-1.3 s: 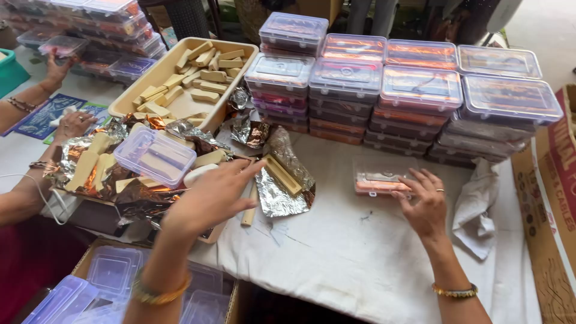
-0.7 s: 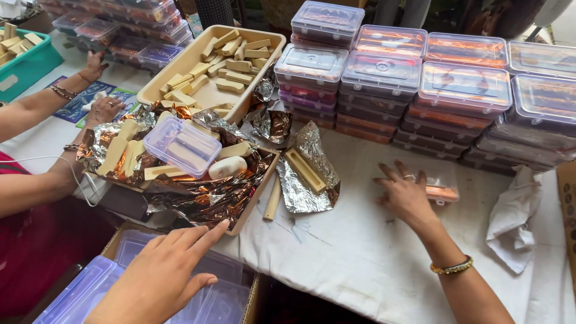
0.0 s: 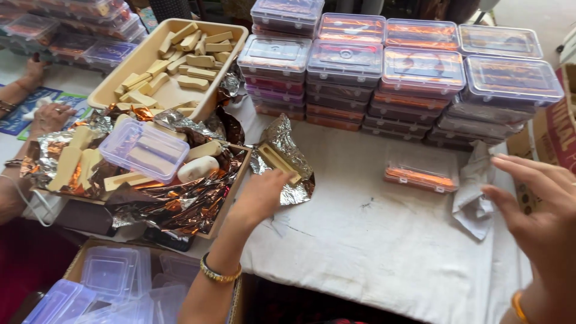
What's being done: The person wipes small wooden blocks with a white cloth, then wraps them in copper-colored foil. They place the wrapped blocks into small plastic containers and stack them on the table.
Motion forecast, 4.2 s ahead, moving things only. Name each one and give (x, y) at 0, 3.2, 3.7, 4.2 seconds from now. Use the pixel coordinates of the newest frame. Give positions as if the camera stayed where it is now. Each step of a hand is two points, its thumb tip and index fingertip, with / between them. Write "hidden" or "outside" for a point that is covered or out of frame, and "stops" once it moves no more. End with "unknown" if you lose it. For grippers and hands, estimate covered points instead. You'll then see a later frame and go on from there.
left hand: (283, 199)/(296, 180) (350, 186)/(350, 179) (349, 187)/(349, 181) (347, 184)/(349, 176)

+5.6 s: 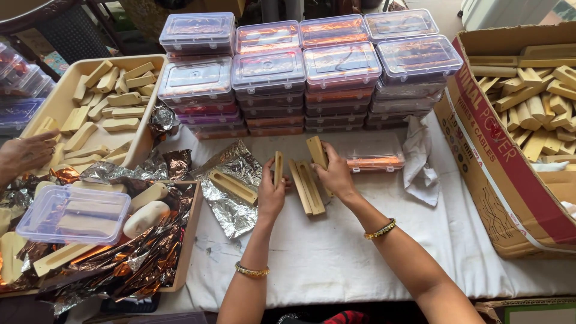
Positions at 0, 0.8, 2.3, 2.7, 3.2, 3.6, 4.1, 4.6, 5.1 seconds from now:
white cloth: (419, 163) (419, 163) (424, 170) (428, 156) (372, 178) (364, 180) (297, 175) (297, 182) (295, 172)
grooved wooden block: (278, 169) (219, 210) (218, 206) stops
grooved wooden block: (318, 157) hidden (206, 192) stops
grooved wooden block: (312, 188) (302, 180) (318, 182) (316, 184) (314, 178) (314, 179) (305, 198) (308, 180) (304, 199)
left hand: (284, 180)/(276, 161) (242, 182)/(225, 159) (321, 196)/(319, 177) (300, 190)/(291, 181) (336, 204)/(318, 185) (314, 196)/(310, 179) (324, 243)/(308, 208) (327, 241)/(306, 208) (324, 236)/(308, 210)
right hand: (312, 164)/(319, 141) (296, 199)/(290, 173) (443, 151)/(439, 146) (448, 149)/(446, 145) (377, 159)/(371, 153) (360, 165)/(360, 155) (296, 194)/(285, 185) (300, 210)/(282, 203) (295, 201)/(281, 189)

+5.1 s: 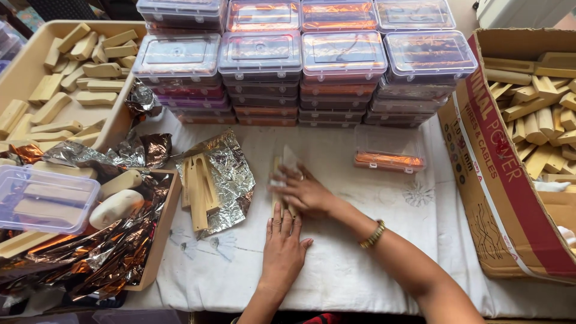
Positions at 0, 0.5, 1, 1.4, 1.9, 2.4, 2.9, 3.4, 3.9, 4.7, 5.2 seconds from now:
white cloth: (286, 169) (289, 151) (291, 151) (293, 193) (331, 181) (341, 164) (307, 154) (289, 157) (304, 146) (292, 156) (302, 163)
grooved wooden block: (278, 184) (281, 189) (285, 190) (282, 183) (291, 196) (306, 169) (283, 185) (279, 184) (279, 182) (282, 185) (282, 187)
grooved wooden block: (293, 198) (297, 196) (298, 195) (302, 178) (297, 196) (305, 178) (294, 192) stops
left hand: (312, 240)/(297, 211) (307, 241)/(302, 213) (308, 242)/(304, 213) (304, 245)/(300, 217) (279, 187)/(312, 179) (301, 196)/(278, 172) (291, 212)/(286, 190) (292, 213)/(285, 192) stops
right hand: (284, 199)/(270, 186) (282, 177)/(271, 160) (285, 179)/(273, 162) (301, 213)/(286, 201) (348, 167)/(336, 157) (362, 163)/(358, 145) (296, 168)/(289, 152) (289, 164)/(282, 150) (299, 164)/(293, 150) (296, 170)/(287, 157) (309, 185)/(297, 171)

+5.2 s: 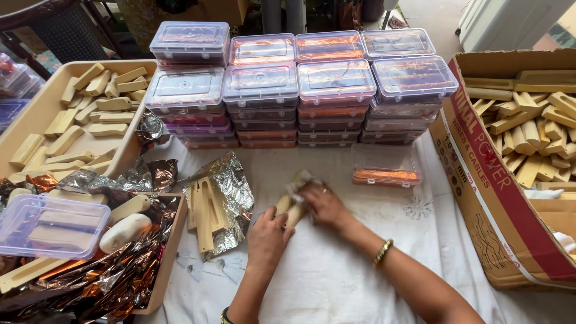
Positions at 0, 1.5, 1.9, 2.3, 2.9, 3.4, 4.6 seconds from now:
white cloth: (301, 184) (314, 169) (296, 175) (290, 196) (287, 183) (329, 189) (310, 166)
grooved wooden block: (283, 206) (284, 202) (284, 202) (284, 202) (284, 202) (299, 186) (316, 202)
grooved wooden block: (294, 214) hidden (299, 176) (276, 177) (283, 179) (328, 147) (328, 160)
left hand: (294, 231)/(286, 216) (304, 189)/(313, 178) (293, 188)/(302, 178) (259, 188)/(273, 181) (282, 190)/(276, 173) (298, 201)/(296, 178) (309, 190)/(310, 175)
right hand: (309, 206)/(298, 193) (310, 190)/(305, 171) (301, 201)/(296, 177) (289, 217)/(284, 203) (295, 203)/(292, 178) (335, 178)/(332, 155) (320, 184)/(322, 163)

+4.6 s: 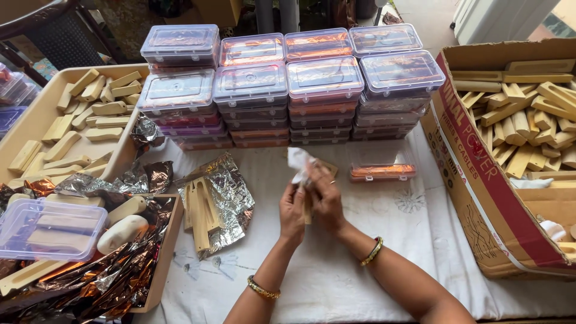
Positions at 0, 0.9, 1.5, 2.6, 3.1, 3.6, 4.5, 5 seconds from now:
white cloth: (301, 165) (331, 167) (316, 190) (300, 260) stops
grooved wooden block: (306, 200) (320, 182) (305, 177) (255, 175) (272, 180) (271, 178) (269, 183) (268, 184)
grooved wooden block: (324, 167) (324, 167) (324, 167) (324, 167) (291, 153) (276, 160) (275, 173) (268, 182)
left hand: (301, 188)/(302, 173) (323, 196)/(314, 173) (307, 189)/(302, 167) (252, 177)/(243, 162) (271, 183)/(269, 176) (276, 187)/(269, 176) (253, 176)/(252, 166) (251, 178)/(248, 170)
right hand: (311, 182)/(312, 161) (334, 173)/(333, 167) (313, 185)/(318, 176) (289, 194)/(290, 191) (295, 174)/(290, 156) (276, 200)/(273, 168) (291, 194)/(272, 170) (288, 186)/(279, 170)

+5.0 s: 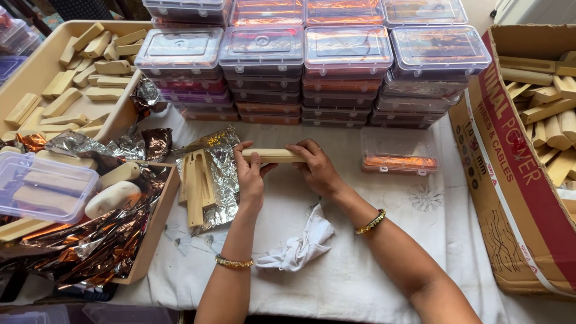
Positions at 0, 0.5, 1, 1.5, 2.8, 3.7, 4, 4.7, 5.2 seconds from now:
copper and silver foil sheet: (212, 179) (212, 179) (186, 172) (271, 169) (301, 151) (302, 154) (301, 153) (302, 155) (306, 155)
grooved wooden block: (273, 159) (277, 147) (282, 146) (308, 117) (292, 169) (297, 180) (295, 180) hidden hidden
grooved wooden block: (273, 153) (280, 142) (289, 142) (319, 112) (292, 167) (298, 177) (296, 177) hidden hidden
left hand: (254, 152)/(252, 143) (241, 199)/(219, 174) (175, 174)/(176, 170) (310, 188)/(314, 176) (279, 190)/(284, 183) (276, 183)/(277, 179) (276, 183)/(276, 178) (275, 176)/(273, 172) (274, 173)/(270, 172)
right hand: (294, 166)/(286, 146) (296, 157)/(293, 138) (301, 157)/(298, 138) (321, 134)/(329, 118) (309, 171)/(301, 154) (319, 185)/(318, 176) (316, 201)/(319, 186) (325, 177)/(333, 174) (326, 177)/(331, 162)

